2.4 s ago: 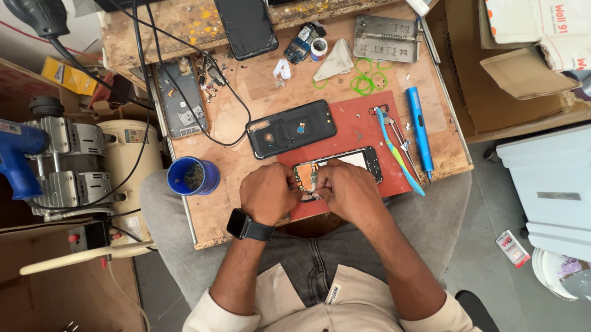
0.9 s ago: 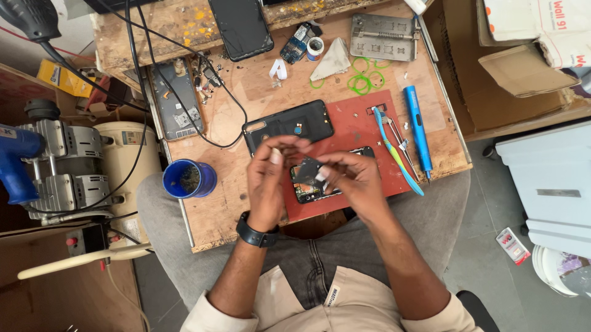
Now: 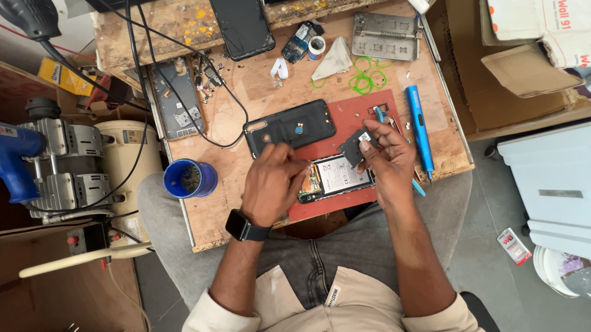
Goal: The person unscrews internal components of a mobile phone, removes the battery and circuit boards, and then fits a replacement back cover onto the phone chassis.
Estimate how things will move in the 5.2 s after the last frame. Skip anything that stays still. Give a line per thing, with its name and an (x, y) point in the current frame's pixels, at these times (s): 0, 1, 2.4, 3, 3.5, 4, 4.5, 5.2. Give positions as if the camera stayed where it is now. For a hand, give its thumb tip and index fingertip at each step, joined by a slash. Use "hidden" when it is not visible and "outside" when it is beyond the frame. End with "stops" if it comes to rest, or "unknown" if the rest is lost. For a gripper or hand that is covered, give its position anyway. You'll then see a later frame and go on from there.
small black motherboard cover plate: (357, 148) (313, 179) (307, 183) (306, 183) (305, 182) (304, 182) stops
left hand: (305, 171)/(306, 166) (287, 158)/(285, 151) (297, 171)/(291, 167) stops
right hand: (362, 142)/(365, 122) (313, 178)/(310, 162) (306, 176)/(301, 159) (306, 173)/(301, 158) (318, 205)/(318, 187) (315, 204)/(317, 191) (309, 205)/(307, 197) (312, 201)/(310, 198)

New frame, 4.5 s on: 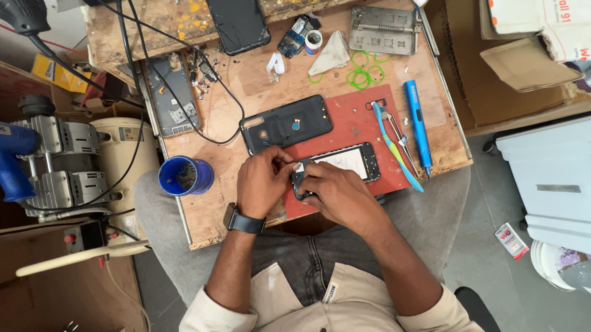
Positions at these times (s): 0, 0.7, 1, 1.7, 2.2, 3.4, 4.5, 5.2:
opened phone chassis with white battery: (336, 168) (336, 168) (336, 168) (336, 168) (333, 171) (334, 177) (335, 189) (337, 195)
small black motherboard cover plate: (300, 179) (299, 180) (306, 181) (306, 181) (306, 180) (312, 179) hidden hidden
left hand: (296, 165)/(288, 162) (296, 165)/(289, 161) (298, 165)/(289, 163) (300, 173)/(287, 168) (300, 180)/(286, 167) (305, 185)/(303, 172) (326, 191)/(318, 183) (333, 199)/(323, 187)
right hand: (308, 203)/(306, 194) (310, 198)/(308, 196) (332, 193)/(334, 180) (321, 180)/(317, 164) (310, 185)/(312, 157) (322, 179)/(323, 169) (338, 176)/(340, 175) (341, 181)/(343, 181)

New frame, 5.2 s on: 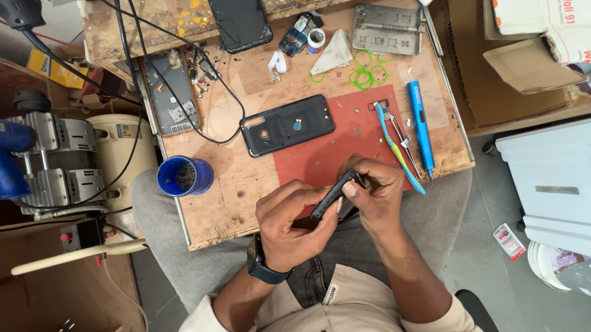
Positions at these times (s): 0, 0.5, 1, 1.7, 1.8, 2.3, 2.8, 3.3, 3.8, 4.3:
opened phone chassis with white battery: (340, 197) (340, 193) (350, 180) (331, 178) stops
small black motherboard cover plate: hidden hidden (319, 184) (299, 187) stops
blue electric screwdriver: (420, 125) (420, 125) (420, 125) (420, 125) (421, 125) (427, 125) (453, 112) (377, 94) (355, 103) (352, 103)
black phone back cover: (287, 125) (287, 125) (287, 125) (287, 125) (287, 125) (287, 125) (293, 124) (301, 126) stops
left hand: (336, 202)/(326, 190) (326, 194)/(322, 182) (245, 149)/(250, 149) (263, 151)/(256, 144) (265, 154)/(258, 145) (272, 156)/(269, 149) (270, 159)/(275, 152) (274, 146)/(272, 139) (277, 148)/(276, 137) (282, 150)/(281, 140)
right hand: (344, 184)/(345, 184) (345, 175)/(346, 177) (317, 174)/(317, 161) (336, 133)/(339, 123) (378, 102)/(381, 93) (422, 114)/(434, 107) (448, 108)/(461, 98) (372, 96)/(457, 70) (348, 105)/(403, 79) (345, 108)/(398, 79)

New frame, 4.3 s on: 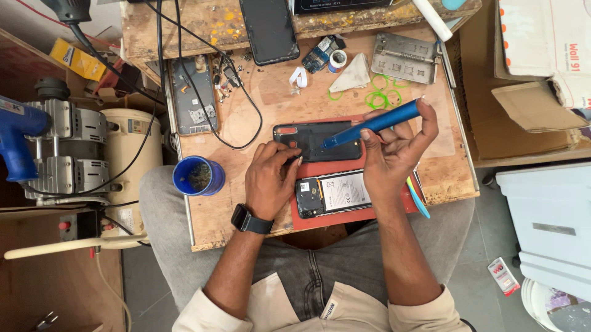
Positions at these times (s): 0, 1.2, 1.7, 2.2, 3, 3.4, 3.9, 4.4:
blue electric screwdriver: (372, 124) (368, 136) (361, 141) (331, 154) (325, 159) (309, 170) stops
left hand: (297, 162)/(297, 151) (308, 168)/(306, 164) (301, 180)/(305, 162) (303, 200)/(281, 200) (307, 199)/(284, 200) (302, 190)/(289, 209) stops
right hand: (363, 128)/(417, 107) (358, 139)/(422, 111) (348, 147)/(406, 112) (318, 167)/(360, 127) (311, 175)/(351, 137) (291, 189)/(324, 157) (291, 187)/(322, 157) (287, 187)/(316, 157)

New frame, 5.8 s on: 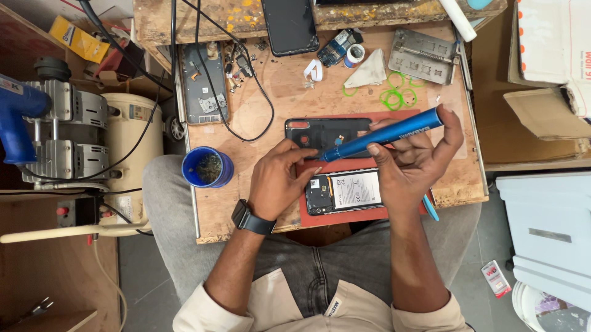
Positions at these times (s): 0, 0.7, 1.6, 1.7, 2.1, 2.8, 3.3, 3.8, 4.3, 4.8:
blue electric screwdriver: (380, 136) (376, 143) (391, 164) (393, 175) (385, 186) (372, 193) (363, 202) (361, 209) (391, 158) (387, 163)
left hand: (316, 169)/(313, 154) (314, 172)/(311, 165) (314, 177)/(296, 174) (317, 189)/(294, 186) (323, 208)/(293, 198) (323, 212)/(294, 200) (322, 211)/(294, 199) (322, 212)/(293, 199) (322, 212)/(295, 201) (316, 174)/(309, 157)
right hand: (371, 142)/(438, 115) (365, 152)/(427, 121) (376, 172)/(439, 145) (378, 184)/(443, 156) (370, 192)/(424, 168) (359, 200)/(400, 178) (350, 210)/(382, 191) (347, 219)/(373, 204) (381, 158)/(439, 161) (382, 163)/(443, 160)

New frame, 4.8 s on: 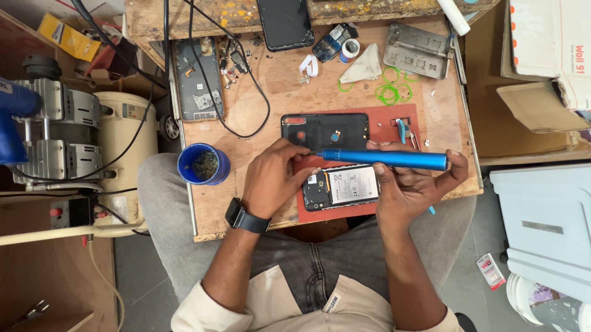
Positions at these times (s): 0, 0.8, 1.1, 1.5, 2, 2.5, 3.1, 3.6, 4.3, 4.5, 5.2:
blue electric screwdriver: (383, 159) (390, 163) (390, 163) (385, 166) (366, 176) (345, 195) (334, 200) (330, 199) (397, 153) (386, 153) (395, 158)
left hand: (312, 171)/(305, 154) (312, 169)/(309, 163) (313, 172)/(310, 166) (314, 179)/(311, 172) (302, 164)/(301, 158) (302, 164)/(302, 158) (304, 175)/(296, 171) (305, 183)/(293, 177) (306, 185)/(290, 183) (306, 181)/(292, 179) (317, 167)/(313, 162)
right hand: (378, 159)/(439, 155) (384, 164)/(452, 155) (384, 165)/(453, 153) (380, 169)/(450, 153) (356, 186)/(409, 155) (334, 205)/(369, 183) (318, 206)/(349, 192) (319, 206)/(342, 193) (389, 153)/(452, 152) (380, 155)/(438, 152) (389, 158)/(463, 150)

